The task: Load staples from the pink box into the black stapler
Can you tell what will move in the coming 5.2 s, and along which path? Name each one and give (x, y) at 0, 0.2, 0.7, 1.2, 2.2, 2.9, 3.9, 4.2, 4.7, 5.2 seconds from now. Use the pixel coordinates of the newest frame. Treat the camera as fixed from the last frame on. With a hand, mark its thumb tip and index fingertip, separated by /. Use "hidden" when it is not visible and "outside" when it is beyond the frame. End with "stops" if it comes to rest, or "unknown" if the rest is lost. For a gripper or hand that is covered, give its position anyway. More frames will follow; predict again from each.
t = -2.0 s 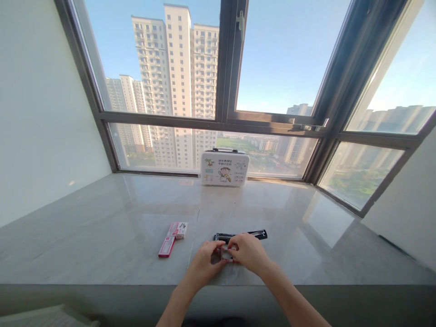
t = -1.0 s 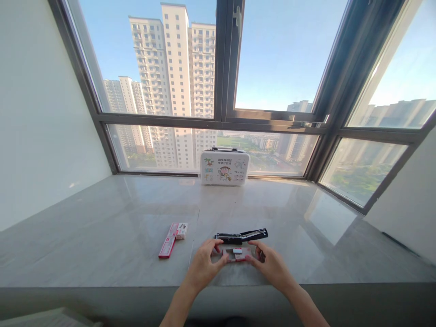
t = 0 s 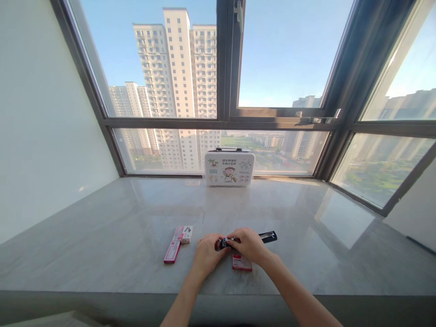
black stapler: (244, 241) (245, 240) (246, 242) (239, 246) (263, 259) (250, 260) (251, 257) stops
pink staple box: (242, 263) (242, 263) (242, 263) (242, 263) (236, 264) (241, 272) (248, 280) stops
pink staple box: (172, 253) (172, 253) (172, 253) (172, 253) (172, 253) (172, 253) (194, 263) (203, 266) (246, 268) (246, 268)
left hand: (229, 248)/(226, 243) (229, 248)/(225, 243) (230, 250)/(225, 243) (230, 251)/(227, 245) (232, 273)/(245, 256) (242, 285)/(238, 254) (201, 267)/(202, 258) (208, 274)/(209, 251) (251, 285)/(250, 256) (222, 246)/(225, 233)
right hand: (229, 241)/(227, 240) (232, 241)/(233, 238) (240, 250)/(241, 248) (243, 237)/(244, 235) (265, 245)/(260, 253) (254, 247)/(251, 243) (253, 248)/(251, 246) stops

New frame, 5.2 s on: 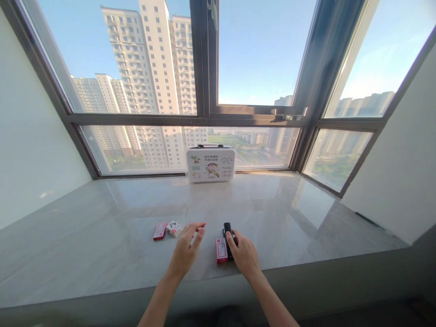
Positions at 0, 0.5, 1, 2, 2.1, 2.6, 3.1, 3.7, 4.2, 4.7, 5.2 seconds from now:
pink staple box: (160, 231) (159, 239) (178, 258) (177, 252) (178, 251) (204, 241) (204, 240) (221, 242) (221, 246) stops
small white patterned box: (174, 229) (174, 229) (174, 229) (174, 229) (174, 229) (174, 229) (174, 229) (174, 229) (174, 229) (175, 228) (209, 229)
left hand: (201, 234)/(204, 223) (164, 244)/(160, 241) (170, 262)/(179, 247) (172, 255)/(173, 235) (179, 252)/(169, 240) (195, 252)/(195, 236) (207, 248)/(203, 231) (221, 256)/(221, 228) (226, 260)/(226, 235) (173, 224)/(169, 232) (212, 226)/(205, 240)
right hand: (230, 233)/(229, 235) (230, 233)/(229, 236) (230, 234)/(229, 237) (230, 233)/(229, 238) (230, 233)/(229, 239) (230, 233)/(229, 240) (230, 233)/(229, 239) (230, 233)/(230, 240) (230, 233)/(229, 238) (229, 254)/(236, 234) (222, 265)/(227, 245)

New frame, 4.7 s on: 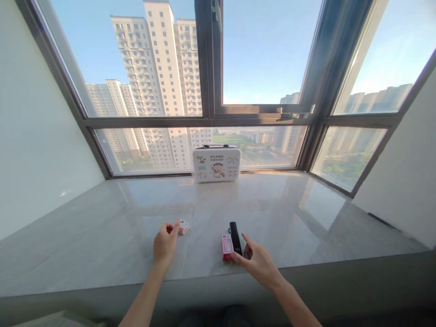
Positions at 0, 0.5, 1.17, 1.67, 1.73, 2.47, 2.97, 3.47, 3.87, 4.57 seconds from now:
black stapler: (235, 239) (235, 241) (246, 235) (277, 223) stops
pink staple box: (228, 258) (227, 257) (239, 252) (274, 236) stops
pink staple box: (228, 253) (226, 254) (238, 249) (272, 232) stops
pink staple box: (227, 243) (227, 244) (238, 240) (271, 227) stops
small white patterned box: (183, 227) (216, 228) (234, 226) (263, 215) stops
left hand: (181, 223)/(178, 230) (219, 225)/(212, 239) (239, 224)/(233, 244) (267, 217)/(266, 234) unknown
right hand: (236, 252)/(242, 233) (229, 264)/(234, 244) (241, 256)/(241, 241) (275, 240)/(275, 235) (276, 238)/(277, 233) (293, 248)/(299, 254) (239, 246)/(243, 250) (232, 240)/(235, 224) (231, 236)/(236, 222) (231, 234)/(236, 220)

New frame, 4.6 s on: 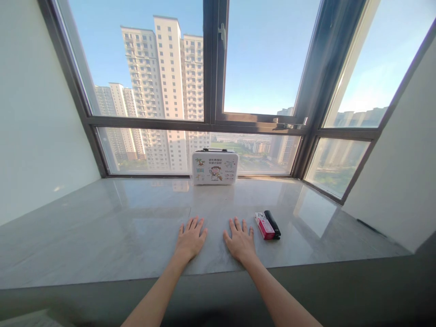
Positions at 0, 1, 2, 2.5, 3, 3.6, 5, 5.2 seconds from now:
black stapler: (272, 224) (272, 224) (272, 224) (272, 224) (272, 224) (272, 224) (223, 227) (227, 231)
pink staple box: (267, 237) (267, 237) (267, 237) (267, 237) (267, 237) (267, 237) (212, 238) (209, 238)
pink staple box: (266, 233) (266, 233) (266, 233) (266, 233) (266, 233) (266, 233) (212, 233) (210, 233)
pink staple box: (266, 227) (266, 227) (266, 227) (266, 227) (266, 227) (266, 227) (213, 226) (210, 226)
small white patterned box: (260, 217) (260, 217) (260, 217) (260, 217) (260, 217) (260, 217) (214, 217) (213, 217)

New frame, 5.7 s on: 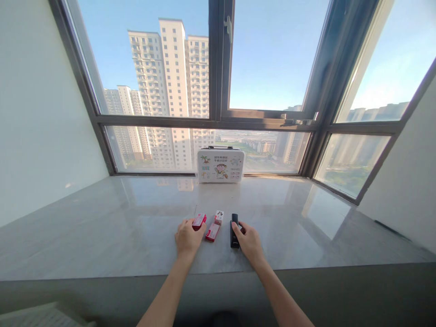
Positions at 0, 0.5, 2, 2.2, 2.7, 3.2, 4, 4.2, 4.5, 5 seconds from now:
pink staple box: (213, 231) (213, 231) (213, 231) (213, 231) (230, 250) (222, 250) (220, 250) (229, 248) stops
pink staple box: (198, 220) (188, 237) (188, 233) stops
left hand: (203, 223)/(199, 221) (189, 242)/(183, 234) (222, 251)/(223, 235) (223, 251)/(222, 237) (223, 259)/(220, 247) (222, 256)/(220, 245) (220, 256)/(218, 244) (215, 243)/(212, 249) (223, 241)/(223, 254) (230, 240)/(229, 235)
right hand: (236, 223)/(234, 229) (236, 224)/(236, 224) (242, 212)/(238, 212) (265, 221)/(261, 224) (238, 246)/(241, 254) (224, 233)/(224, 234) (223, 248)/(223, 249) (240, 238)/(243, 247) (237, 239)/(246, 255) (255, 218)/(253, 219)

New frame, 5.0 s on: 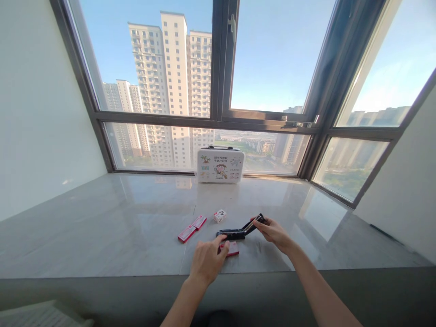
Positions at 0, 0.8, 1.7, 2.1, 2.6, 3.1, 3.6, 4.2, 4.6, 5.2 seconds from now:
black stapler: (240, 233) (230, 232) (234, 234) (250, 242) (209, 237) (191, 235) stops
pink staple box: (231, 249) (214, 253) hidden hidden hidden hidden hidden (181, 246) stops
pink staple box: (199, 222) (199, 222) (203, 222) hidden hidden hidden hidden (176, 229) stops
small white patterned box: (219, 215) (219, 215) (219, 215) (224, 216) (202, 226) (186, 226) stops
left hand: (229, 243)/(228, 237) (220, 254)/(216, 251) (207, 234)/(209, 217) (222, 225)/(224, 215) (201, 237)/(205, 228) (183, 238)/(187, 229) (184, 238)/(186, 224) (230, 242)/(226, 225) stops
right hand: (255, 221)/(253, 222) (225, 235)/(229, 230) (230, 233)/(236, 234) (248, 236)/(248, 242) (208, 233)/(205, 233) (191, 233)/(189, 234) (216, 228)/(217, 221) unknown

